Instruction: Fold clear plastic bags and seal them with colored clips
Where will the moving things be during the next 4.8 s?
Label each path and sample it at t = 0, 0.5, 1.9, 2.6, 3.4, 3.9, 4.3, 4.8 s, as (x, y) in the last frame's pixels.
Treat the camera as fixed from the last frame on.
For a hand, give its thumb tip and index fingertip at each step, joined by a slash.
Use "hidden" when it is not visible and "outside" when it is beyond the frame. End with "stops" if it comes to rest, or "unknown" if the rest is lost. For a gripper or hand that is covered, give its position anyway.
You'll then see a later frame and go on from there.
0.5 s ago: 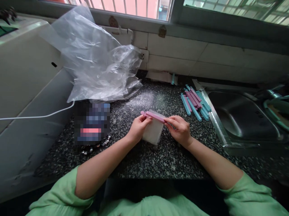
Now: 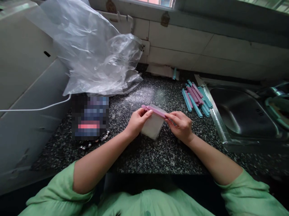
clear plastic bag: (153, 124) (151, 125) (155, 128) (163, 119) (156, 124) (154, 125) (158, 109) (160, 79)
pink sealing clip: (155, 112) (154, 113) (159, 115) (167, 107) (158, 113) (157, 113) (159, 99) (168, 77)
left hand: (154, 111)/(153, 114) (152, 109)/(150, 114) (156, 112)/(153, 117) (159, 118)/(155, 123) (159, 113)/(154, 115) (157, 112)/(154, 114) (154, 103)/(153, 105) (155, 85)/(152, 78)
right hand: (167, 119)/(163, 115) (167, 120)/(162, 117) (165, 120)/(165, 121) (173, 113)/(173, 114) (161, 123)/(164, 125) (164, 116)/(163, 114) (166, 104)/(165, 102) (168, 87)/(170, 88)

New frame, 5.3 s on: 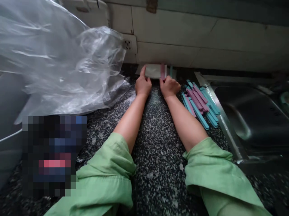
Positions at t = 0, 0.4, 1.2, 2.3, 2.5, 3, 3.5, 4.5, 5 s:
clear plastic bag: (50, 51) (50, 51) (50, 51) (69, 61) (67, 52) (141, 104) (156, 139) (158, 152) (157, 145)
left hand: (149, 78)/(145, 67) (150, 76)/(147, 66) (147, 93)/(149, 90) outside/(2, 32) outside (100, 120)/(104, 116) (127, 158)/(132, 157) (134, 169)/(137, 163) (135, 121)/(138, 115)
right hand: (161, 77)/(165, 81) (159, 74)/(163, 77) (153, 93)/(154, 93) (89, 36)/(93, 39) (104, 31)/(104, 35) (191, 116)/(188, 116) (201, 168)/(194, 167) (168, 122)/(168, 114) (168, 123)/(166, 117)

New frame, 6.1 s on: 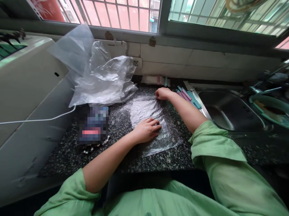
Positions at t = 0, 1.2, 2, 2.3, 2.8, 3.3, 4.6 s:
clear plastic bag: (153, 123) (161, 123) (159, 124) (162, 125) (162, 124) (161, 125) (159, 123)
left hand: (158, 134)/(161, 127) (150, 115)/(149, 105) (154, 138)/(154, 135) (151, 119)/(152, 117) (150, 122)/(152, 121) (151, 123)/(151, 122) (142, 115)/(142, 116)
right hand: (158, 98)/(156, 97) (174, 101)/(170, 104) (181, 125)/(175, 125) (177, 106)/(173, 105) (168, 104)/(166, 105) (166, 106)/(165, 107) (167, 108)/(167, 106)

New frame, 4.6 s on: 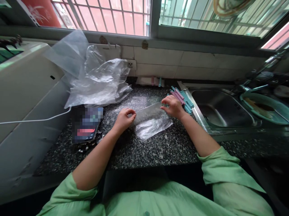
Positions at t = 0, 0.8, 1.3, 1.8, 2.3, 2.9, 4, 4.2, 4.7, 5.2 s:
clear plastic bag: (152, 121) (154, 126) (151, 127) (151, 130) (152, 129) (151, 131) (145, 133) (146, 128) (143, 136) (149, 129)
left hand: (135, 114)/(135, 115) (142, 125)/(144, 124) (164, 142)/(164, 130) (165, 151)/(171, 147) (163, 142)/(163, 136) (164, 145)/(163, 131) (150, 119)/(149, 121) (147, 116)/(146, 118) (145, 112)/(144, 114) (152, 125)/(145, 130)
right hand: (159, 107)/(160, 105) (165, 110)/(164, 112) (169, 117)/(168, 119) (170, 123)/(169, 125) (173, 125)/(170, 125) (164, 122)/(165, 123) (157, 113)/(156, 109) (154, 113)/(155, 109) (151, 120)/(154, 121) (157, 113)/(159, 115)

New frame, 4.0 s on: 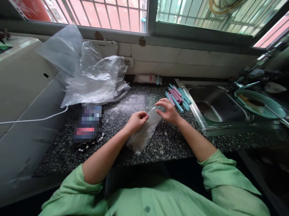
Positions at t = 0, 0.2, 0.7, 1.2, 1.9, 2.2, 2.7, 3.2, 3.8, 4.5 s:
clear plastic bag: (145, 130) (146, 126) (144, 133) (150, 126) (146, 122) (146, 122) (145, 126) (145, 127) (143, 126) (142, 127)
pink sealing clip: hidden hidden hidden hidden hidden hidden (178, 93) (177, 91) (171, 89) (150, 103)
left hand: (150, 117)/(149, 119) (147, 114)/(146, 116) (146, 109)/(144, 112) (152, 122)/(146, 127) (144, 108)/(145, 109) (144, 109)/(144, 109) (145, 110)/(145, 112) (144, 111)/(144, 113) (143, 109)/(143, 112) (143, 109)/(141, 114)
right hand: (157, 110)/(156, 107) (154, 111)/(154, 107) (151, 117)/(154, 118) (157, 110)/(159, 112) (150, 122)/(152, 124) (151, 122)/(152, 125) (181, 94)/(181, 95) (178, 94)/(181, 95) (173, 92)/(175, 94) (156, 109)/(157, 111)

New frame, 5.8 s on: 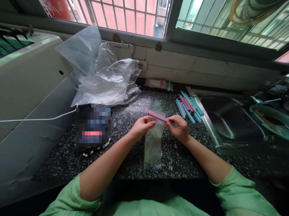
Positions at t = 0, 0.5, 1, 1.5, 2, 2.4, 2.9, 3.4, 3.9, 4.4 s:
clear plastic bag: (154, 141) (152, 141) (153, 142) (149, 141) (148, 141) (149, 140) (149, 140) (148, 141) (149, 140) (149, 138)
left hand: (159, 123)/(157, 121) (157, 120)/(156, 122) (158, 123)/(156, 121) (154, 123)/(154, 121) (153, 124)/(154, 120) (155, 122)/(153, 119) (154, 123)/(154, 120) (148, 110)/(153, 120) (147, 111)/(153, 119) (146, 110)/(151, 120)

